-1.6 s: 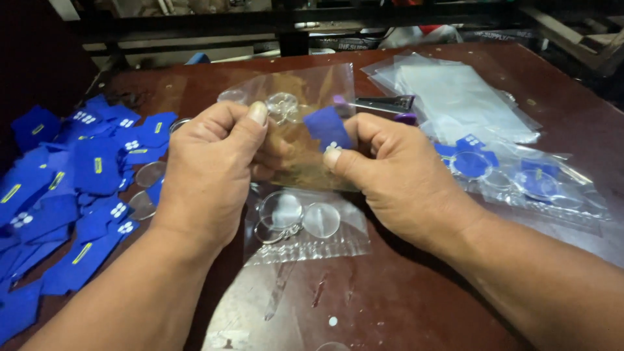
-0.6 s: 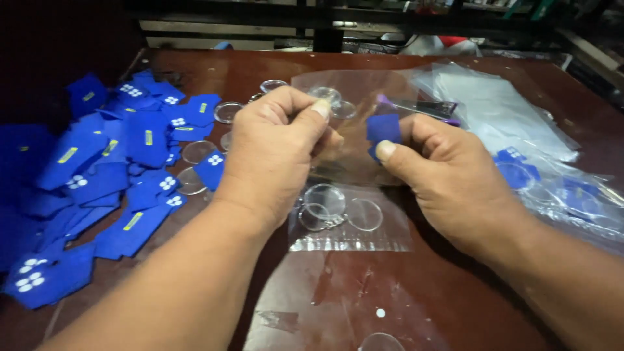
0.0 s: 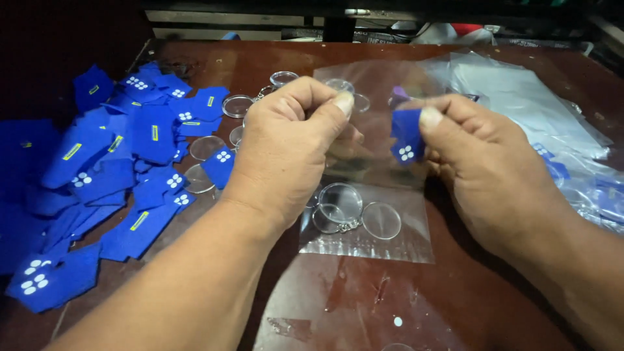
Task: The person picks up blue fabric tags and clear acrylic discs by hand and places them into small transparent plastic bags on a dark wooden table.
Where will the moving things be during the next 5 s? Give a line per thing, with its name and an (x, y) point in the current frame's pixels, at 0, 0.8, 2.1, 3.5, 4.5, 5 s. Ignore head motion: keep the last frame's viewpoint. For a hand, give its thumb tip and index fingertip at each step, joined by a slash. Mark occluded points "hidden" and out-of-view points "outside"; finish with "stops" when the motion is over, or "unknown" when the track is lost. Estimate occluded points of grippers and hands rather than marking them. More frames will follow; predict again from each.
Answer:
clear plastic bag with keychain parts: (369, 166) (375, 141) (382, 109) (377, 144) (376, 165) (371, 165)
small blue fabric tag with white dots: (407, 137) (414, 116) (387, 143) (392, 151) (375, 192) (371, 212)
left hand: (349, 101)/(351, 118) (353, 94)/(346, 118) (364, 111)/(359, 114) (352, 94)/(340, 134) (373, 110)/(370, 124) (355, 108)/(349, 131)
right hand: (421, 114)/(397, 115) (397, 67)/(388, 63) (416, 120)/(407, 127) (427, 98)/(413, 139) (406, 138)/(411, 141) (399, 124)/(408, 129)

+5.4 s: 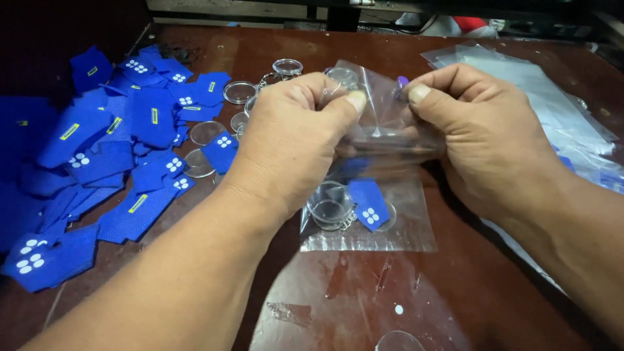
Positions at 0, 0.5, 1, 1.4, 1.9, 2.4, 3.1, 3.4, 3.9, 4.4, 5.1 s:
blue fabric tag with yellow label: (154, 117) (154, 117) (154, 117) (154, 117) (154, 117) (154, 117) (157, 114) (136, 104) (263, 79) (321, 75) (349, 114)
left hand: (360, 98)/(346, 125) (357, 77)/(353, 102) (289, 66)/(298, 69) (220, 146)/(229, 138) (174, 115)/(139, 109) (177, 118)/(140, 116) (169, 129)/(142, 127) (152, 124)/(118, 96) (259, 85)/(267, 102) (312, 82)/(312, 75) (363, 98)/(344, 135)
right hand: (409, 89)/(414, 97) (412, 89)/(421, 105) (411, 95)/(419, 104) (407, 101)/(413, 107) (402, 102)/(415, 110) (403, 104)/(412, 111) (404, 109)/(411, 112) (405, 108)/(411, 111) (412, 111)/(409, 103) (426, 101)/(423, 96) (417, 105)/(413, 99)

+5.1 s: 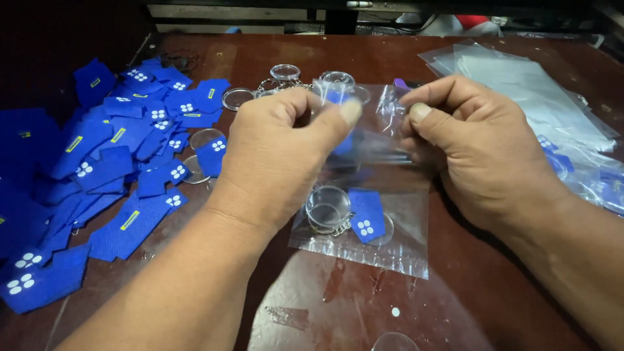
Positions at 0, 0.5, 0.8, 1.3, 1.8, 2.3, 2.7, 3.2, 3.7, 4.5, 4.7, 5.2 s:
clear plastic bag with keychain parts: (365, 181) (363, 187) (362, 187) (364, 187) (363, 189) (363, 190) (361, 191) stops
blue fabric tag with yellow label: (340, 122) (361, 125) (361, 130) (362, 136) (361, 136) (362, 133) (361, 137) (362, 140) (356, 145) (351, 143) (349, 144) (356, 141)
left hand: (354, 105)/(337, 143) (350, 128)/(361, 133) (349, 131)/(360, 136) (354, 141)/(363, 144) (349, 141)/(356, 140) (345, 138)/(344, 142) (347, 139)/(354, 136) (345, 140)/(354, 135) (342, 141)/(348, 139) (335, 138)/(340, 142) (336, 135)/(340, 138) (336, 138)/(345, 139)
right hand: (410, 110)/(406, 103) (398, 132)/(368, 104) (395, 139)/(367, 112) (398, 140)/(366, 120) (397, 142)/(367, 117) (419, 108)/(388, 87) (405, 128)/(371, 122) (406, 130)/(369, 125) (400, 136)/(368, 127) (406, 127)/(371, 127) stops

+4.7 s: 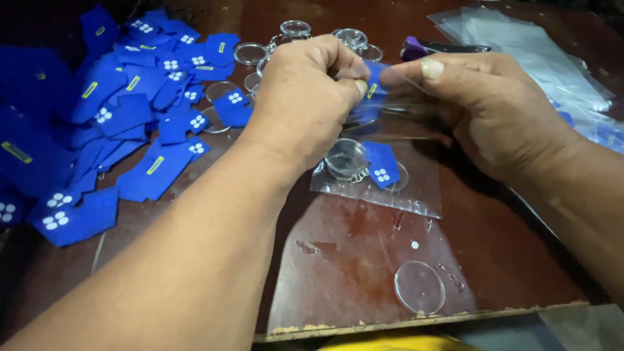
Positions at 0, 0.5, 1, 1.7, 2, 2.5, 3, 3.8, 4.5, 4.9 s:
blue fabric tag with yellow label: (371, 92) (377, 88) (378, 89) (374, 92) (374, 94) (374, 94) (374, 91) (375, 90) (379, 89) (388, 76)
right hand: (424, 71)/(387, 79) (428, 71)/(390, 76) (422, 73)/(385, 79) (424, 72)/(388, 79) (420, 79)/(383, 77) (423, 78)/(386, 80) (420, 79)/(385, 83) (420, 77)/(387, 82) (418, 87)/(386, 84) (440, 64)/(401, 65)

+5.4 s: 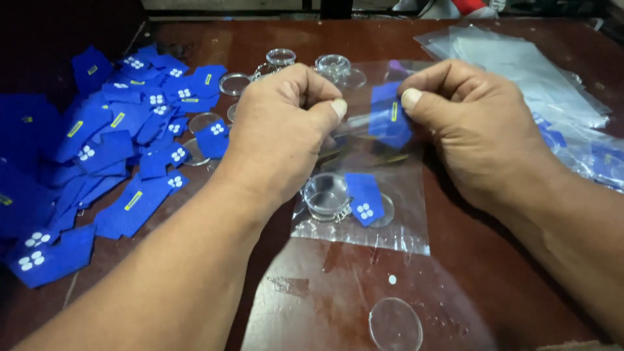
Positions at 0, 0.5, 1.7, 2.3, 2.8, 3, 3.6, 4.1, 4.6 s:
blue fabric tag with yellow label: (391, 115) (392, 114) (402, 57) (397, 34) (396, 45) (411, 42) (410, 35) (395, 43) (405, 32)
left hand: (339, 107)/(340, 112) (337, 106)/(337, 113) (335, 108)/(337, 115) (337, 102)/(334, 108) (338, 86)/(341, 90) (340, 92)/(346, 92) (342, 89)/(350, 89) (343, 93)/(346, 98) (341, 90)/(343, 97)
right hand: (401, 99)/(405, 94) (400, 98)/(404, 96) (410, 44)/(422, 30) (396, 27)/(431, 35) (387, 48)/(402, 36) (409, 37)/(422, 34) (401, 44)/(407, 33) (387, 54)/(392, 39) (411, 32)/(406, 28)

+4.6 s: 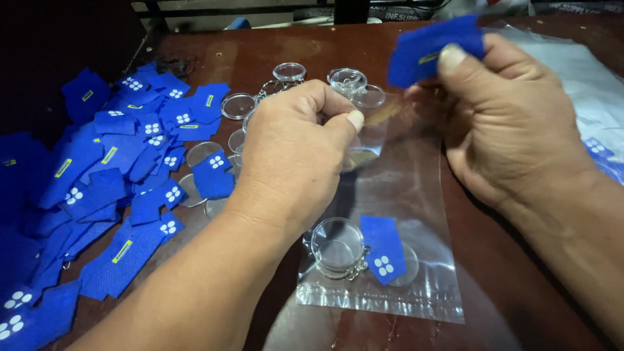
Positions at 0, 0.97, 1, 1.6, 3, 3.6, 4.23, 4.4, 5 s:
clear plastic bag with keychain parts: (382, 207) (381, 208) (382, 208) (381, 207) (379, 205) (380, 200) (374, 176) (375, 161) (381, 144)
small blue fabric tag with white dots: (382, 250) (382, 251) (382, 251) (383, 249) (383, 248) (381, 247) (378, 225) (376, 211) (379, 204)
blue fabric tag with yellow label: (433, 53) (420, 67) (415, 71) (413, 72) (393, 81) (376, 119) (364, 97) (364, 85) (381, 55)
left hand: (355, 121)/(356, 131) (356, 119)/(358, 130) (356, 119)/(359, 129) (353, 121)/(355, 128) (351, 118)/(350, 130) (347, 113)/(349, 125) (334, 115)/(342, 97) (334, 100)/(338, 83) (344, 75)/(354, 53)
right hand: (440, 53)/(434, 47) (413, 78)/(423, 65) (408, 84)/(417, 71) (412, 76)/(415, 72) (399, 89)/(415, 96) (440, 51)/(415, 63) (397, 90)/(414, 44) (453, 44)/(434, 40) (477, 67)/(447, 63)

